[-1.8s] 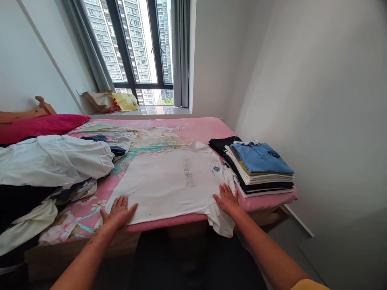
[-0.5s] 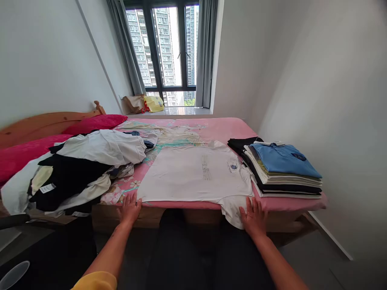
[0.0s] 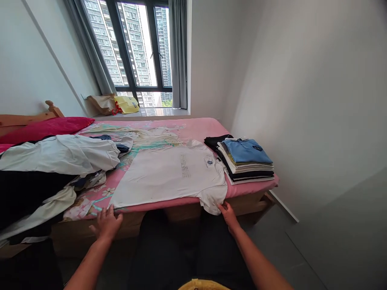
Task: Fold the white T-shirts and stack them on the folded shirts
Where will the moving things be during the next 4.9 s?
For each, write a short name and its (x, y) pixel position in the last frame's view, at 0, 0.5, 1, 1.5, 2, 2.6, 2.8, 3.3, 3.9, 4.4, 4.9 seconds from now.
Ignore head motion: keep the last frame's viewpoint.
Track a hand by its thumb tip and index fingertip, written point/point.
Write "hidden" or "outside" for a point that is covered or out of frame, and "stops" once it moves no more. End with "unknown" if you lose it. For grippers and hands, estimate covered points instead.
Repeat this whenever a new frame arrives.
white T-shirt with small chest print: (172, 173) (172, 174) (173, 173) (172, 172) (169, 171) (176, 163) (179, 161) (179, 162) (175, 164) (167, 168) (168, 169)
left hand: (120, 212)/(114, 204) (182, 220)/(183, 212) (209, 203)/(209, 205) (178, 195)/(178, 194) (191, 186)/(192, 186) (226, 168)/(223, 166) (224, 165)/(221, 166) (224, 167)/(225, 169) (225, 190)/(230, 182) (232, 195)/(234, 183) (234, 210)/(242, 208)
right hand: (218, 203)/(220, 200) (221, 207)/(218, 206) (223, 205)/(220, 204) (228, 185)/(227, 182) (226, 180)/(226, 183) (227, 179)/(225, 181) (228, 178)/(226, 181) (229, 179)/(227, 184) (217, 174)/(215, 172) (214, 174)/(221, 169) (206, 169)/(210, 164)

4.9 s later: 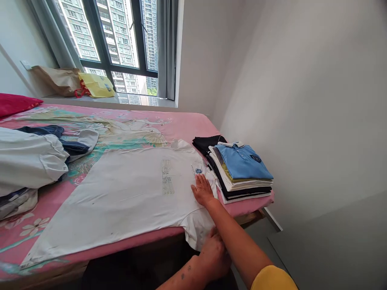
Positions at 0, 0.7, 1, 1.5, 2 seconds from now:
white T-shirt with small chest print: (139, 191) (147, 193) stops
left hand: (232, 255)/(242, 251) (112, 223)/(107, 208) (38, 255)/(36, 239) (37, 264)/(39, 245) (34, 279)/(37, 258)
right hand: (195, 186)/(199, 177) (199, 193)/(205, 183) (200, 195)/(206, 185) (197, 211)/(201, 199) (212, 246)/(216, 231)

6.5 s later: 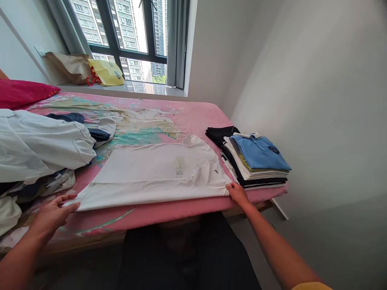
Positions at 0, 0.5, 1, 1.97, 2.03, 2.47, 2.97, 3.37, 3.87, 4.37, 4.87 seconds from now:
right hand: (226, 183)/(227, 187) (239, 200)/(238, 196) (229, 201)/(228, 196) (225, 193)/(222, 201) (226, 191)/(224, 200) (236, 193)/(233, 200) (237, 194)/(231, 191) (219, 197)/(218, 187) (218, 185)/(214, 183) (215, 174)/(216, 173) (219, 173)/(217, 174)

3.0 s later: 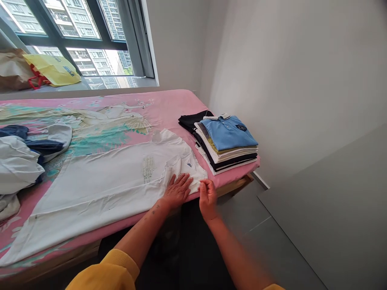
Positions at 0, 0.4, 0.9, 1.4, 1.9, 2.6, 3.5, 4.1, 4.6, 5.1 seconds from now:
white T-shirt with small chest print: (126, 180) (125, 184) (126, 182) (128, 180) (125, 179) (129, 174) (131, 172) stops
left hand: (189, 190)/(194, 180) (160, 200)/(159, 185) (157, 180)/(160, 168) (163, 182)/(163, 174) (172, 160)/(175, 159) (179, 156)/(178, 158) (178, 156)/(181, 155) (170, 155)/(168, 158) (172, 161)/(173, 154) (180, 155)/(181, 156)
right hand: (202, 184)/(198, 182) (190, 189)/(189, 180) (188, 178)/(184, 177) (186, 167)/(187, 165) (188, 165)/(188, 167) (189, 164)/(188, 166) (190, 164)/(190, 161) (191, 163)/(190, 164) stops

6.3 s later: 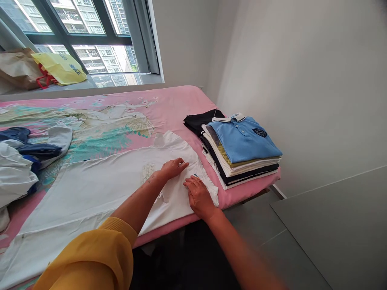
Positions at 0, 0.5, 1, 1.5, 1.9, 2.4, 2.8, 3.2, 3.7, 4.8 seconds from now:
left hand: (188, 163)/(184, 164) (168, 183)/(168, 181) (166, 182)/(165, 182) (166, 182)/(166, 184) (159, 185)/(160, 189) (167, 196)/(167, 184) (167, 192)/(166, 183) (164, 186)/(167, 182) (167, 184)/(163, 186) (159, 186)/(160, 192)
right hand: (191, 190)/(183, 184) (186, 190)/(184, 174) (185, 189)/(180, 173) (183, 187)/(180, 174) (183, 188)/(181, 173) (183, 188)/(181, 173) (184, 188)/(182, 173) (184, 188)/(182, 173) (184, 188)/(182, 173) (187, 172)/(189, 173)

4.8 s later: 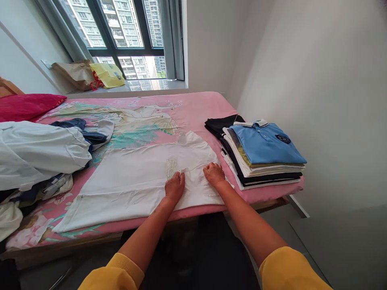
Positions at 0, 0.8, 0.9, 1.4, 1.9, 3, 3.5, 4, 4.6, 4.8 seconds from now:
left hand: (182, 174)/(182, 180) (180, 175)/(179, 170) (175, 174)/(175, 169) (182, 191)/(184, 183) (191, 195)/(187, 178) (187, 196)/(192, 187) (188, 187)/(195, 183) (188, 187)/(183, 174) (149, 205)/(151, 194) (169, 208)/(174, 200)
right hand: (207, 167)/(208, 168) (209, 165)/(210, 165) (209, 165)/(209, 166) (208, 166)/(209, 164) (198, 187)/(197, 177) (228, 196)/(231, 202) (216, 187)/(212, 186) (200, 178)/(203, 166) (193, 184)/(194, 173) (193, 185)/(194, 173)

